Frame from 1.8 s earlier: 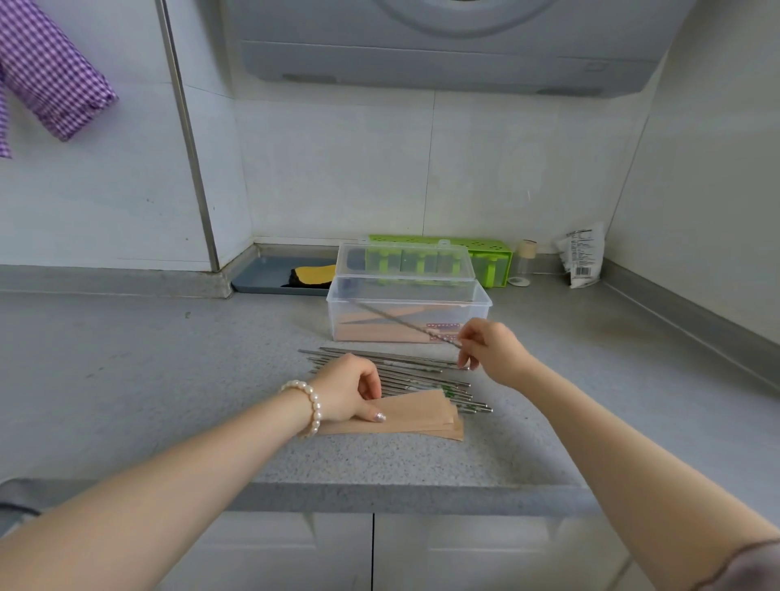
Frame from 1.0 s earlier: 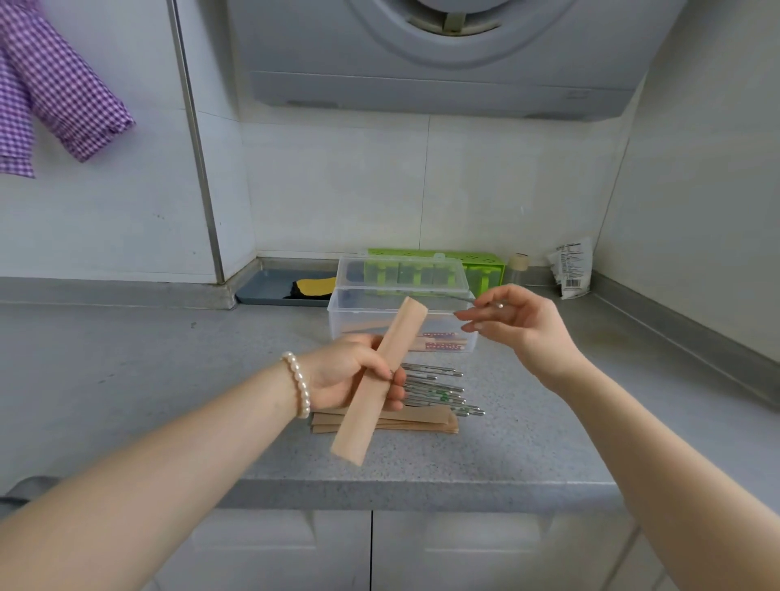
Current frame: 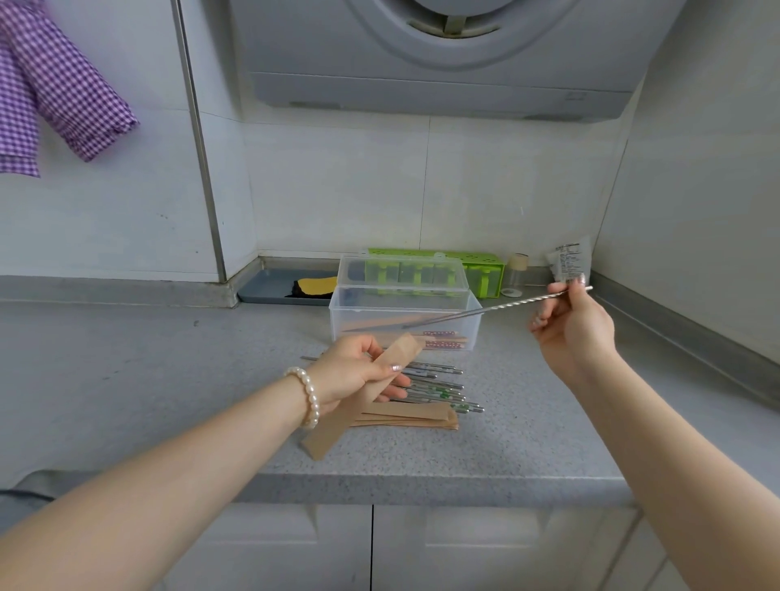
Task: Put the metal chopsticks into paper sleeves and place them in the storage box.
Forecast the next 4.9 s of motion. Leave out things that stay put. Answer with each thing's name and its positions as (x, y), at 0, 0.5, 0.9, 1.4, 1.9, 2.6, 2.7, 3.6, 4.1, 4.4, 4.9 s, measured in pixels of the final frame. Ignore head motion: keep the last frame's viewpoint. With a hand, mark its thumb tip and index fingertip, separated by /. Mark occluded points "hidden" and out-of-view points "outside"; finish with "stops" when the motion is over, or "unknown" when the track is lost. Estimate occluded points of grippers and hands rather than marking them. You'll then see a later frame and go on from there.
brown paper sleeve: (362, 397) (358, 408) (361, 419) (375, 440) (370, 434) (326, 419) (328, 425) (332, 428) (345, 420) (358, 420) (352, 417)
twisted metal chopstick: (490, 308) (484, 323) (490, 330) (496, 339) (457, 358) (385, 348) (383, 354) (405, 365) (424, 358) (445, 357) (431, 354)
twisted metal chopstick: hidden hidden hidden hidden hidden (405, 362) (399, 360) (410, 279) (483, 320) (458, 339) (429, 348)
left hand: (399, 368)/(394, 361) (397, 370)/(410, 367) (415, 375)/(411, 384) (423, 385)/(414, 394) (424, 369)/(421, 385) (365, 360)/(370, 374) (365, 365)/(370, 379) (379, 396)/(382, 392) (398, 391)/(402, 383) (412, 388)/(418, 383) (403, 385)/(411, 380)
right hand: (574, 280)/(549, 289) (566, 268)/(538, 291) (552, 281)/(533, 297) (541, 286)/(534, 308) (462, 331)/(455, 352) (441, 357)/(441, 359) (435, 358)/(435, 360) (482, 312)/(482, 307) (548, 269)/(545, 281) (487, 306)/(483, 318) (442, 328)/(431, 338)

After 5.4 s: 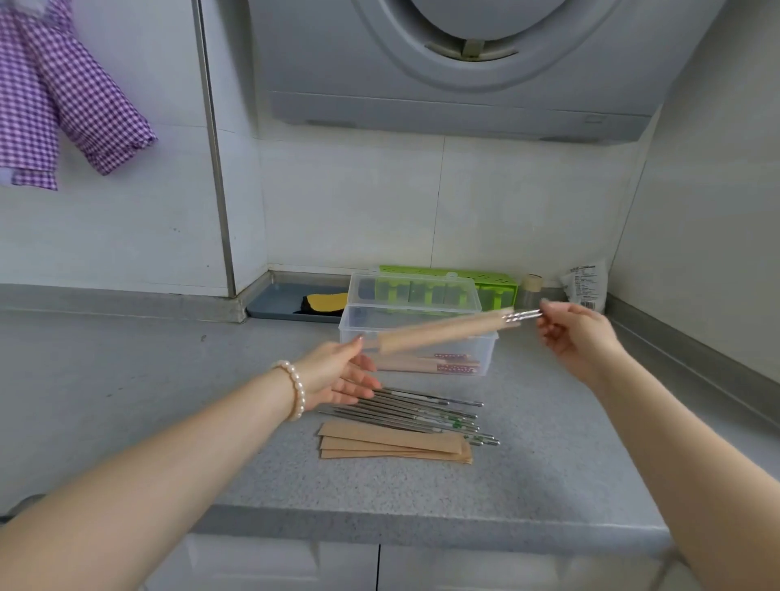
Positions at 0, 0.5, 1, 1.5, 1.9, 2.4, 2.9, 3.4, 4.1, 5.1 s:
brown paper sleeve: (445, 330) (411, 334) (397, 353) hidden hidden hidden hidden hidden hidden hidden
twisted metal chopstick: (524, 317) (469, 319) hidden hidden hidden hidden hidden hidden hidden hidden
twisted metal chopstick: (523, 313) (466, 314) hidden hidden hidden hidden hidden hidden hidden hidden
brown paper sleeve: (390, 435) (390, 435) (390, 435) (390, 435) (390, 435) (390, 435) (405, 441) (403, 436) (401, 415) (380, 425)
metal chopstick: hidden hidden hidden hidden (394, 389) (402, 393) (465, 363) (488, 366) (496, 368) (499, 369)
left hand: (369, 342)/(376, 370) (398, 430)/(396, 427) (403, 438)/(402, 425) (394, 451)/(393, 429) (394, 459)/(391, 440) (399, 450)/(397, 433) (402, 452)/(402, 428) (401, 429)/(399, 427) (403, 402)/(399, 405) (430, 379)/(414, 393)
right hand: (541, 308)/(545, 309) (486, 301)/(487, 309) (471, 321)/(471, 321) (457, 423)/(457, 422) (467, 403)/(459, 403) (470, 399)/(469, 401) (544, 359)/(537, 368) (563, 369)/(557, 379) (574, 374)/(563, 385) (577, 375)/(566, 386)

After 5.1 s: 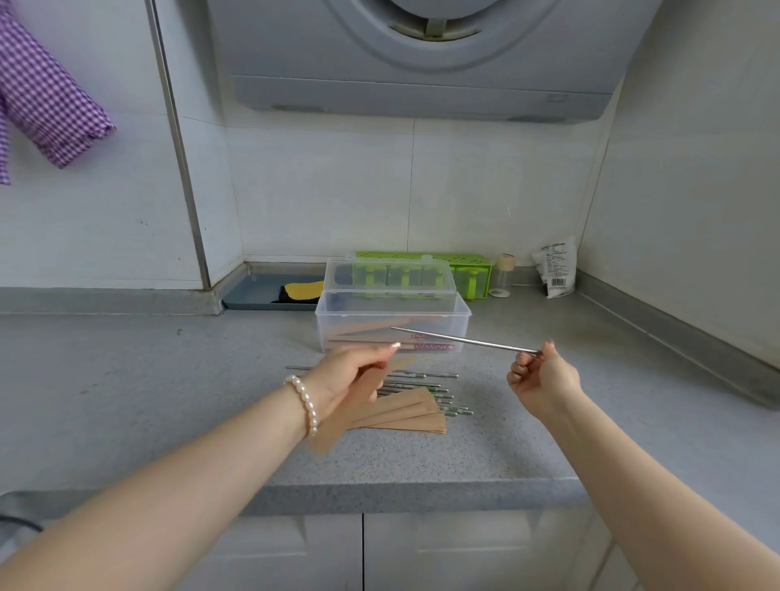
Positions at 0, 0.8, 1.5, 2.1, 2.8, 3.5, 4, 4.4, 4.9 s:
brown paper sleeve: (353, 400) (350, 416) (349, 427) (355, 450) (370, 468) (351, 472) (331, 452) (328, 443) (338, 443)
metal chopstick: (468, 341) (486, 331) (475, 350) (448, 369) (442, 380) (416, 387) (364, 363) (384, 360) (408, 372)
metal chopstick: hidden hidden hidden hidden hidden hidden (381, 374) (391, 372) (470, 319)
left hand: (402, 354)/(387, 369) (385, 367)/(404, 372) (389, 376)/(409, 383) (409, 398)/(428, 421) (422, 403)/(436, 430) (399, 388)/(407, 418) (362, 402)/(370, 395) (366, 413)/(370, 402) (381, 421)/(384, 410)
right hand: (544, 345)/(534, 355) (574, 320)/(563, 335) (547, 303)/(544, 324) (487, 321)/(472, 336) (458, 346)/(452, 359) (427, 354)/(423, 379) (422, 377)/(423, 378) (434, 371)/(434, 371) (539, 292)/(533, 296)

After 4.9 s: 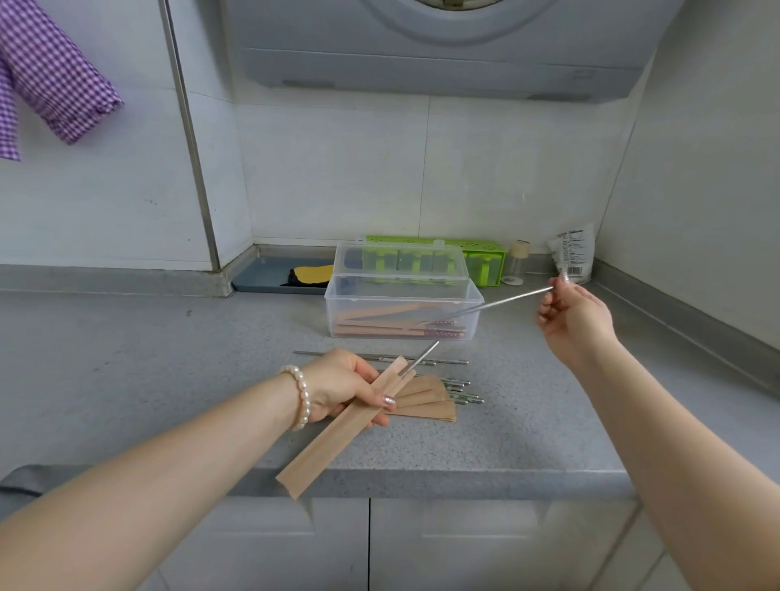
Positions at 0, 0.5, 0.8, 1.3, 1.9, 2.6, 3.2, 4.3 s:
brown paper sleeve: (346, 428) (349, 433) (358, 435) (353, 438) (357, 426) (413, 281) (381, 322) hidden
metal chopstick: (419, 358) (424, 367) (443, 366) (434, 368) (434, 355) (479, 266) hidden hidden
metal chopstick: (485, 306) (482, 330) (462, 345) (434, 363) (432, 352) (475, 259) hidden hidden
brown paper sleeve: hidden hidden hidden hidden hidden (384, 392) (388, 392) (399, 416)
left hand: (391, 408)/(394, 396) (391, 413)/(398, 402) (405, 414)/(412, 396) (401, 415)/(408, 402) (402, 402)/(411, 388) (376, 389)/(376, 391) (388, 412)/(384, 384) (393, 421)/(398, 397)
right hand: (557, 279)/(551, 284) (549, 280)/(545, 289) (501, 306)/(493, 311) (461, 325)/(447, 347) (447, 332)/(442, 335) (498, 255)/(497, 254) (459, 280)/(461, 292) (462, 402)/(466, 399)

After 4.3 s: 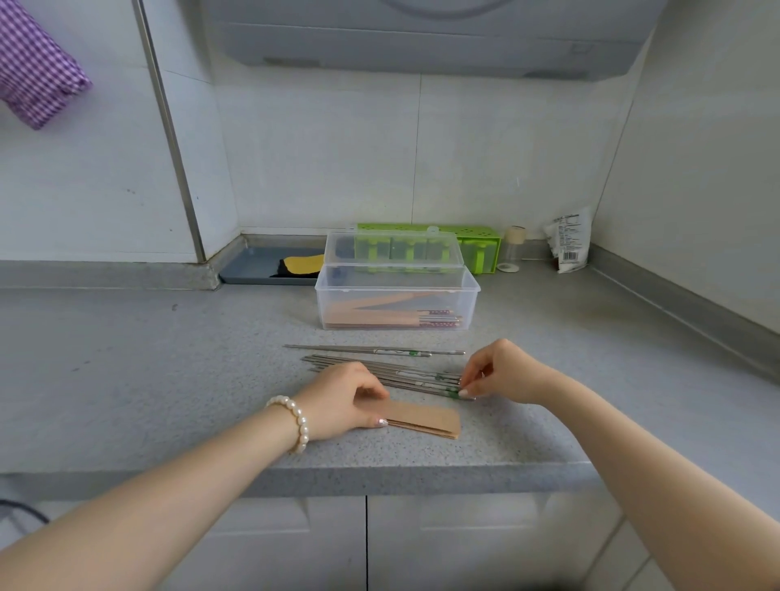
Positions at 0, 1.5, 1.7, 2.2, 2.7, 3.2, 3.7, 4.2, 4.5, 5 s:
brown paper sleeve: (395, 411) (375, 369) (365, 375) (381, 394) (358, 427) (358, 431) (350, 434) (332, 443) (317, 425) (319, 420)
metal chopstick: (408, 386) (466, 311) (481, 322) (476, 339) (479, 337) (488, 323) (480, 338) (441, 356) (418, 353) (409, 357)
left hand: (389, 416)/(394, 391) (378, 388)/(375, 363) (376, 382)/(368, 369) (393, 407)/(424, 366) (395, 380)/(411, 376) (396, 376)/(413, 377) (400, 381)/(416, 403) (399, 394)/(409, 419) (384, 373)/(392, 399) (383, 367)/(393, 391)
right hand: (459, 394)/(463, 391) (556, 294)/(540, 299) (566, 306)/(550, 314) (560, 301)/(546, 313) (565, 287)/(550, 305) (586, 271)/(564, 287) (546, 275)/(537, 297) (479, 310)/(466, 328) (451, 321)/(443, 345) (424, 319)/(415, 353)

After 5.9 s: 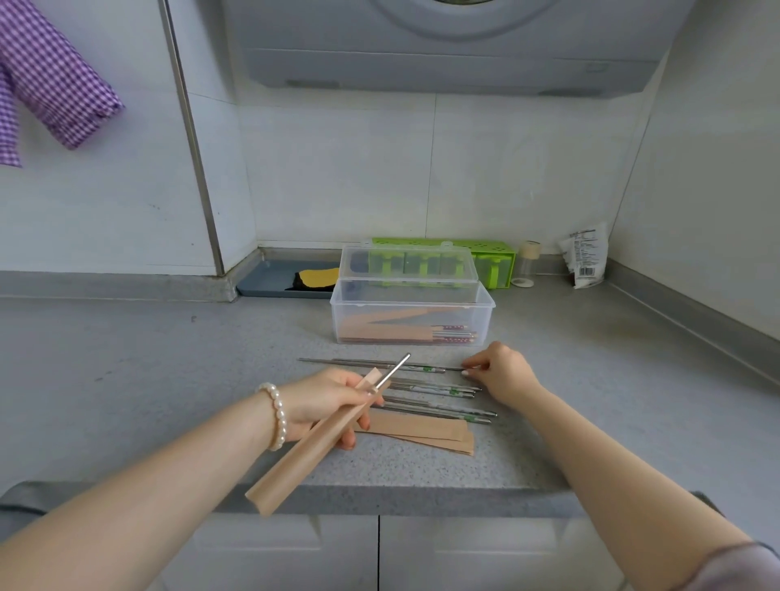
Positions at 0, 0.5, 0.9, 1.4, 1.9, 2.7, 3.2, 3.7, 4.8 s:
brown paper sleeve: (318, 441) (323, 442) (333, 450) (341, 450) (358, 444) (389, 383) (414, 293) (388, 328) hidden
metal chopstick: (392, 370) (404, 375) (426, 385) (439, 389) (445, 375) (476, 332) (473, 279) hidden hidden
metal chopstick: (402, 366) (424, 320) (477, 338) (492, 352) (455, 358) (474, 329) (472, 277) hidden hidden
brown paper sleeve: (402, 425) (402, 425) (402, 425) (402, 425) (402, 425) (402, 425) (402, 425) (402, 425) (390, 395)
left hand: (373, 392)/(381, 406) (384, 396)/(392, 406) (400, 412)/(409, 419) (407, 414)/(416, 420) (418, 403)/(431, 408) (400, 333)/(406, 368) (403, 411)/(405, 407) (403, 429)/(401, 408) (382, 393)/(378, 396)
right hand: (466, 370)/(464, 365) (504, 320)/(495, 326) (563, 290)/(553, 308) (563, 291)/(556, 312) (491, 310)/(467, 334) (493, 319)/(492, 318) (491, 270)/(492, 272) (464, 285)/(472, 303) (489, 370)/(488, 375)

